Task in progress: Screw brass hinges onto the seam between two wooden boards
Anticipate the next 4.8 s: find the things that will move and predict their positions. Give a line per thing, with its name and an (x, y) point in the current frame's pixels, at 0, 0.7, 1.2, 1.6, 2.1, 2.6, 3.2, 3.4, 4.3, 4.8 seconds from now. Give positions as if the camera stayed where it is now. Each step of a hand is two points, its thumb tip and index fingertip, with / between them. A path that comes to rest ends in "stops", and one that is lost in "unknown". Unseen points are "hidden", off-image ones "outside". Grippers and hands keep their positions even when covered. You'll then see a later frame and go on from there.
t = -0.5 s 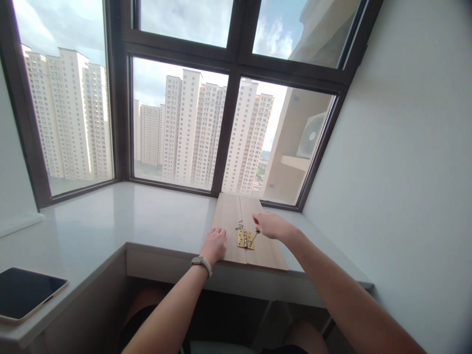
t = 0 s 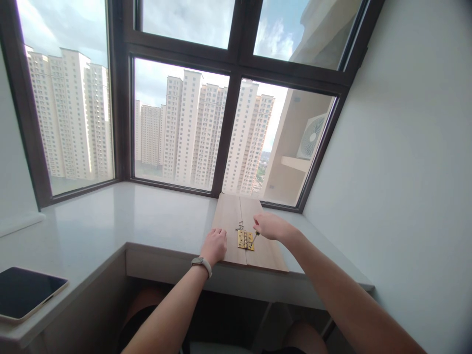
yellow and black screwdriver: (257, 233) (258, 233) (258, 233) (260, 234) (261, 226) (273, 228) (246, 240) (250, 231) (264, 217) (282, 239)
left hand: (226, 236)/(227, 237) (227, 237)/(227, 237) (226, 237)/(227, 237) (226, 237)/(227, 236) (227, 237)/(227, 236) (226, 237)/(227, 237) (227, 236)/(228, 236) (227, 237)/(227, 236) (226, 236)/(227, 234) (220, 233)/(218, 226)
right hand: (255, 226)/(258, 228) (257, 228)/(258, 225) (257, 227)/(259, 226) (256, 228)/(260, 229) (264, 223)/(264, 224) (265, 225)/(268, 229) (249, 245)/(251, 244) (252, 235)/(252, 235) (260, 218)/(259, 225) (277, 237)/(273, 239)

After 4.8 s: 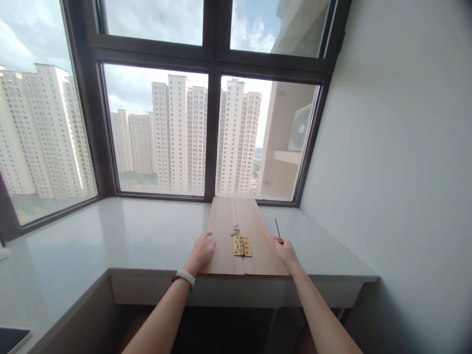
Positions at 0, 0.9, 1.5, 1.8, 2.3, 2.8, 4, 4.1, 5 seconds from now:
yellow and black screwdriver: (280, 239) (279, 244) (280, 243) (278, 240) (268, 241) (262, 241) (209, 242) (202, 239) (181, 239)
brass hinge: (243, 246) (240, 251) (240, 251) (240, 251) (240, 251) (237, 251) (178, 250) (169, 249) (148, 245)
light wooden board: (222, 233) (220, 239) (220, 239) (220, 239) (220, 239) (217, 239) (162, 238) (154, 237) (135, 235)
light wooden board: (256, 234) (254, 239) (254, 239) (254, 239) (254, 239) (250, 239) (199, 237) (191, 236) (174, 235)
left hand: (214, 241)/(212, 233) (212, 249)/(213, 237) (215, 251)/(212, 237) (240, 283)/(241, 265) (235, 284)/(241, 271) (235, 282)/(242, 272) (165, 281)/(174, 269) (154, 279)/(163, 268) (130, 270)/(136, 254)
right hand: (274, 238)/(272, 239) (274, 242)/(270, 246) (274, 244)/(271, 247) (271, 243)/(269, 245) (262, 240)/(265, 251) (264, 245)/(262, 240) (208, 250)/(210, 237) (199, 249)/(201, 236) (169, 246)/(184, 232)

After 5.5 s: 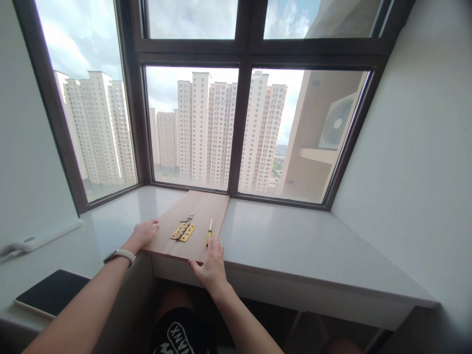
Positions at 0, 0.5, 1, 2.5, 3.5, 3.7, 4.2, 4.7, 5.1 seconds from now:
yellow and black screwdriver: (209, 236) (209, 235) (210, 234) (258, 250) (293, 252) stops
brass hinge: (183, 231) (183, 232) (183, 232) (227, 247) (263, 248) stops
light wooden board: (173, 220) (173, 221) (172, 220) (214, 232) (243, 233) stops
light wooden board: (204, 223) (204, 224) (204, 224) (246, 237) (276, 239) stops
left hand: (157, 226)/(157, 224) (157, 228)/(157, 221) (159, 228)/(159, 220) (197, 241)/(197, 234) (231, 244)/(230, 236) (231, 243)/(230, 235) (232, 242)/(230, 235) (235, 273)/(230, 285) (222, 264)/(214, 275)
right hand: (190, 262)/(209, 239) (190, 262)/(208, 237) (190, 263)/(210, 238) (249, 284)/(256, 252) (293, 284)/(294, 254) (291, 282)/(294, 252) (291, 284)/(294, 252) (311, 293)/(314, 308) (311, 276)/(317, 279)

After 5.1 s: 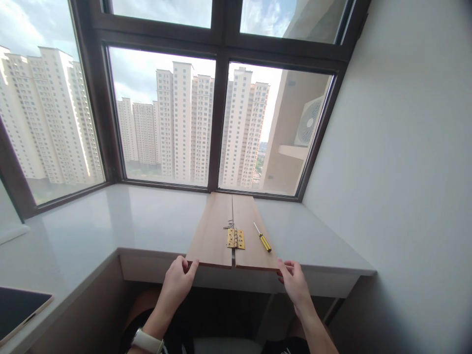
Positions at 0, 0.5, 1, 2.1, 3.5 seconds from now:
yellow and black screwdriver: (263, 239) (263, 239) (263, 239) (270, 238) (272, 233)
brass hinge: (236, 239) (236, 239) (236, 239) (242, 238) (245, 232)
light wooden board: (218, 227) (219, 226) (219, 228) (225, 225) (229, 219)
light wooden board: (251, 229) (251, 229) (251, 230) (257, 228) (261, 222)
left hand: (196, 258)/(187, 270) (194, 253)/(185, 264) (210, 260)/(206, 255) (221, 257)/(215, 249) (227, 250)/(221, 244)
right hand: (279, 261)/(284, 263) (277, 255)/(281, 265) (269, 264)/(269, 262) (269, 263)/(273, 257) (271, 255)/(275, 248)

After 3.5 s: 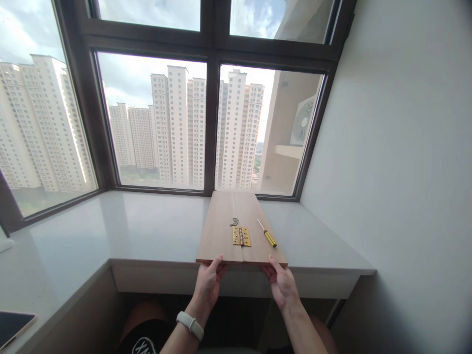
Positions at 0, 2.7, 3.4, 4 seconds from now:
yellow and black screwdriver: (268, 235) (261, 228) stops
brass hinge: (241, 236) (241, 239) (241, 220) (241, 213)
left hand: (223, 255)/(216, 249) (234, 245)/(232, 246) (237, 222)/(235, 221) (236, 216)/(234, 216)
right hand: (268, 259)/(272, 250) (245, 238)/(247, 241) (249, 222)/(248, 224) (247, 217)/(246, 218)

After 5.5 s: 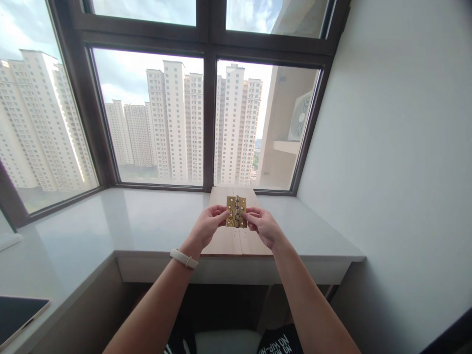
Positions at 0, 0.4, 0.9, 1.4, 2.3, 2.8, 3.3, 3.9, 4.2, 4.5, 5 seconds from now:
brass hinge: (237, 211) (240, 216) (240, 218) (239, 224) (241, 236) (240, 231) stops
left hand: (233, 211)/(231, 212) (228, 219)/(232, 218) (228, 223)/(231, 217) (238, 225)/(236, 226) (237, 235)/(234, 233) (235, 230)/(233, 229) (236, 238)/(234, 227) (234, 237)/(236, 227) stops
right hand: (244, 213)/(243, 213) (250, 218)/(245, 216) (250, 223)/(246, 213) (245, 224)/(245, 227) (245, 234)/(247, 235) (245, 230)/(246, 232) (241, 239)/(242, 229) (239, 237)/(238, 230) (240, 237)/(238, 231) (240, 237)/(238, 230) (241, 238)/(243, 226)

